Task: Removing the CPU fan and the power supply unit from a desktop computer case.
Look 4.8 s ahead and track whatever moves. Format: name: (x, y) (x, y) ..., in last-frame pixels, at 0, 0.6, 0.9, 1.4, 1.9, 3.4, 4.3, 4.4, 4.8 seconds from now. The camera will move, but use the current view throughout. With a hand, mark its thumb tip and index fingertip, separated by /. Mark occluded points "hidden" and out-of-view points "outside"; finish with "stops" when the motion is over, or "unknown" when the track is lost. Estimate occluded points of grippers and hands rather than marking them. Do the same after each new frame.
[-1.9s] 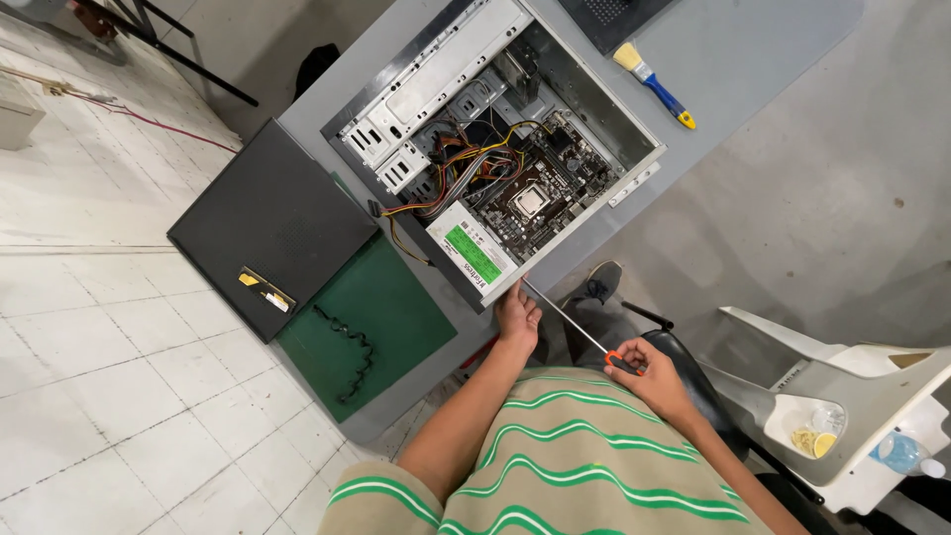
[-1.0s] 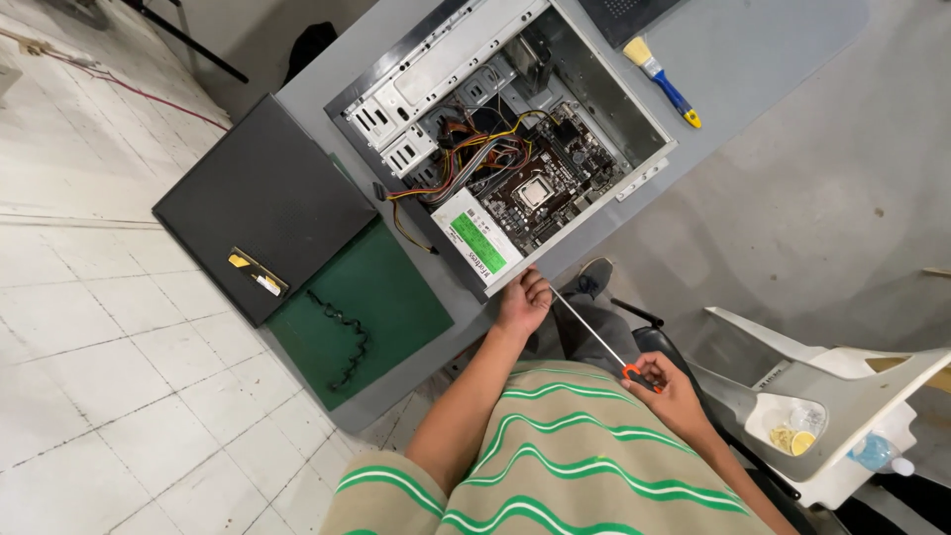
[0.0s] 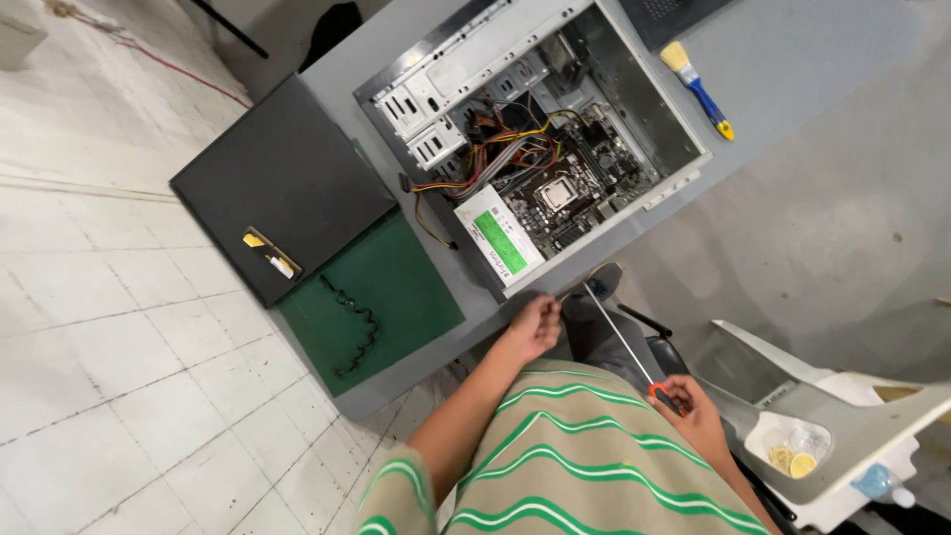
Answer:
orange-handled screwdriver: (632, 351) (644, 350) (668, 355) (749, 285) (680, 103) (665, 71) stops
left hand: (555, 298)/(552, 309) (395, 268)/(387, 293) (402, 269)/(394, 268) (404, 249)/(405, 239) (495, 198)/(486, 179) (460, 218)/(470, 190) (455, 242)/(448, 196) (453, 248)/(447, 200) (489, 234)/(456, 205)
right hand: (650, 396)/(661, 392) (664, 394)/(673, 390) (678, 396)/(691, 396) (745, 336)/(751, 329) (701, 149)/(705, 133) (497, 226)/(481, 174) (486, 236)/(480, 175) stops

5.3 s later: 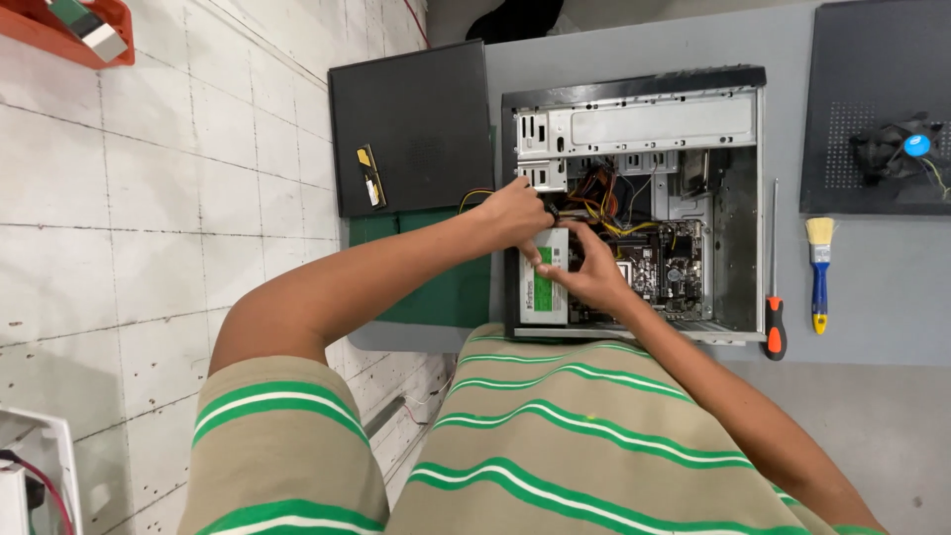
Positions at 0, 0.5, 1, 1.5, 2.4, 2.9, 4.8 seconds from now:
power supply unit with green label: (544, 278) (542, 265) (539, 258) (536, 249) (529, 250) (556, 254) (247, 91)
left hand: (538, 268)/(537, 225) (539, 246)/(525, 218) (523, 246)/(539, 209) (519, 235)/(541, 201) (506, 303)/(485, 265) (507, 299)/(484, 260) unknown
right hand: (538, 272)/(556, 225) (541, 257)/(561, 213) (524, 310)/(564, 215) (513, 285)/(562, 199) (526, 300)/(522, 239) (555, 316)/(544, 237) (691, 149)/(716, 155)

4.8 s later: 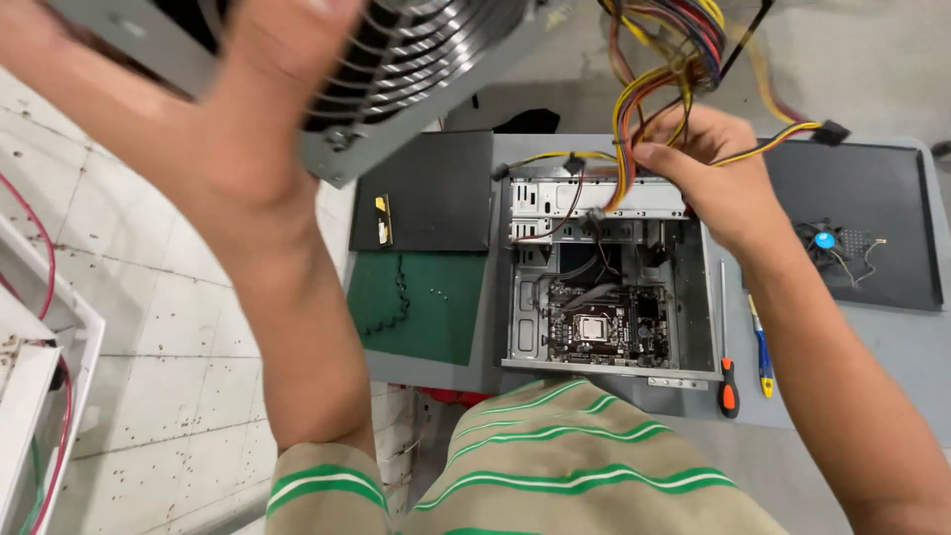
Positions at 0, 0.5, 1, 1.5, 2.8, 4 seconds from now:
power supply unit with green label: (364, 67) (267, 94) (406, 113) (395, 136) (438, 183) (438, 183)
left hand: outside (181, 29)/outside (427, 153)/(340, 133) (418, 151)/(366, 163) (443, 301)/(432, 283) (443, 302)/(443, 299)
right hand: (635, 152)/(650, 154) (700, 167)/(697, 185) outside (464, 50)/(487, 59) (583, 279)/(585, 279) (606, 315)/(608, 321)

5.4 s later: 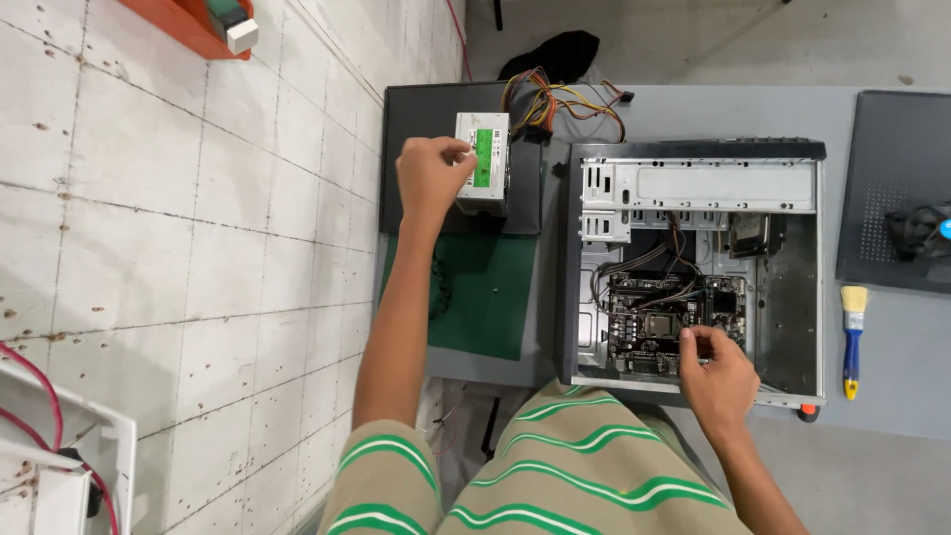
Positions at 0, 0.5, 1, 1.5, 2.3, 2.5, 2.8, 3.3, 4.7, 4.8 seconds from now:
bundle of thin case wires: (629, 265) (629, 265) (629, 265) (629, 265) (629, 265) (629, 265) (644, 260) (650, 276) (580, 315) (578, 311)
small silver screw: (495, 290) (497, 290) (467, 155) hidden hidden hidden hidden hidden hidden hidden
left hand: (474, 160)/(466, 154) (498, 295)/(498, 288) (469, 164)/(463, 155) (475, 200)/(480, 193) (701, 364)/(695, 336) (673, 321)/(673, 306) (646, 313)/(639, 284) (693, 319)/(694, 335) (598, 365)/(615, 354) (593, 362)/(609, 351)
right hand: (687, 331)/(689, 335) (685, 331)/(687, 337) (684, 329)/(685, 335) (680, 335)/(684, 307) (726, 340)/(711, 332) (720, 344)/(713, 341) (708, 307)/(728, 288) (697, 315)/(712, 288) (619, 251)/(623, 248) (630, 242)/(627, 246)

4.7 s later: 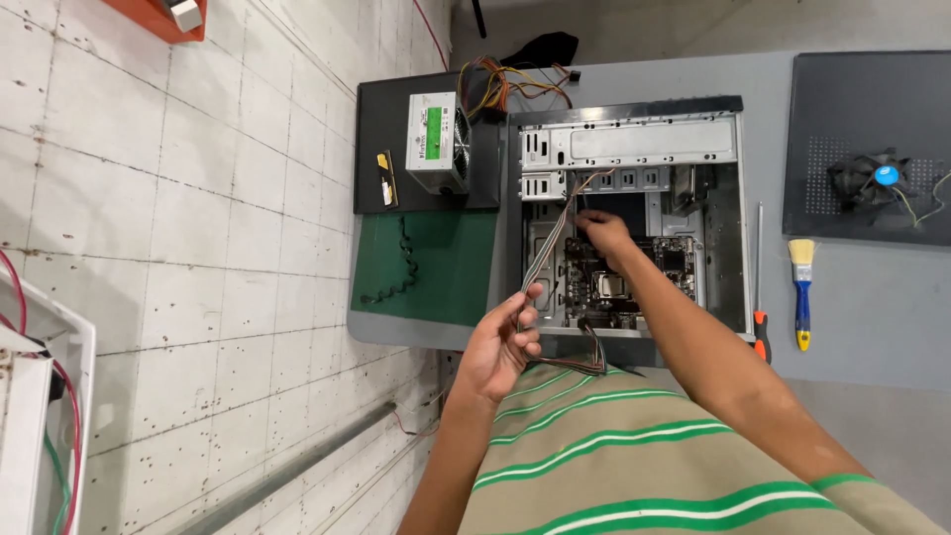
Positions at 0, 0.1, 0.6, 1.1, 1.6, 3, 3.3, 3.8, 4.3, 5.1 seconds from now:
bundle of thin case wires: (532, 275) (530, 272) (550, 289) (558, 297) (513, 266) (582, 264) (575, 286) (592, 291) (526, 269) (598, 280)
left hand: (520, 297)/(539, 289) (517, 296)/(535, 287) (552, 312)/(562, 302) (558, 318)/(566, 308) (507, 273)/(518, 275) (575, 272)/(583, 279) (594, 273)/(621, 272) (602, 301)/(615, 317) (504, 270)/(509, 287) (589, 316)/(597, 307)
right hand: (574, 218)/(580, 216) (582, 208)/(582, 214) (617, 187)/(619, 186) (654, 175)/(645, 201) (678, 270)/(658, 298) (564, 293)/(558, 292) (552, 372)/(564, 324) (538, 377)/(522, 354) (653, 296)/(653, 287) (615, 267)/(618, 278)

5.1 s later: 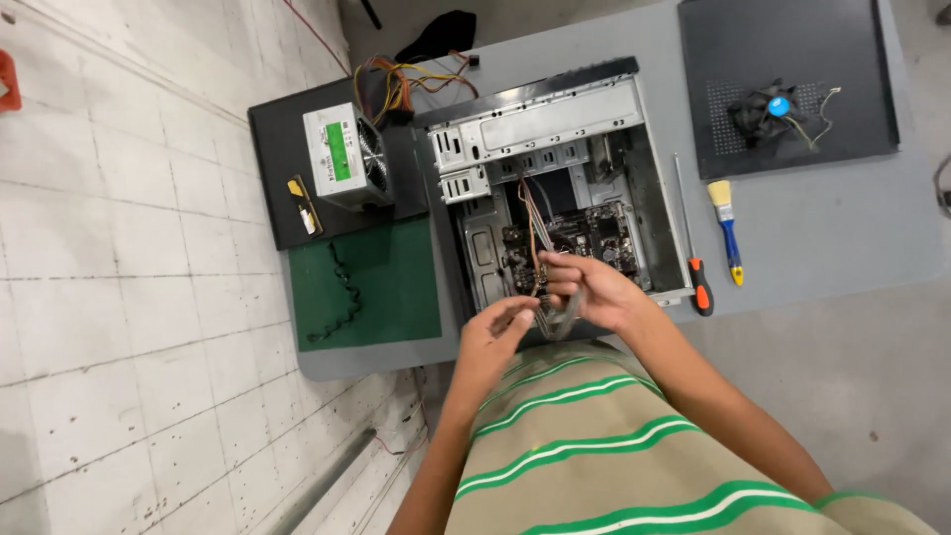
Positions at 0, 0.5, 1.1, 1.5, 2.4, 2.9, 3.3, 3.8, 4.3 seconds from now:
bundle of thin case wires: (541, 260) (601, 237) (577, 208) (570, 193) (508, 183) (564, 179) (544, 172) hidden hidden
left hand: (532, 311)/(538, 299) (581, 287)/(588, 286) (523, 197)/(589, 224) (548, 177)/(556, 176) (531, 165)/(546, 171) (542, 173)/(544, 172) (551, 177)/(532, 158) (452, 283)/(464, 274) (488, 278)/(491, 265)
right hand: (548, 253)/(554, 263) (612, 235)/(605, 258) (600, 211)/(586, 215) (584, 223)/(571, 226) (576, 159)/(564, 158) (562, 182)/(578, 164) (555, 214)/(556, 208) (569, 242)/(569, 235) (588, 275)/(589, 271)

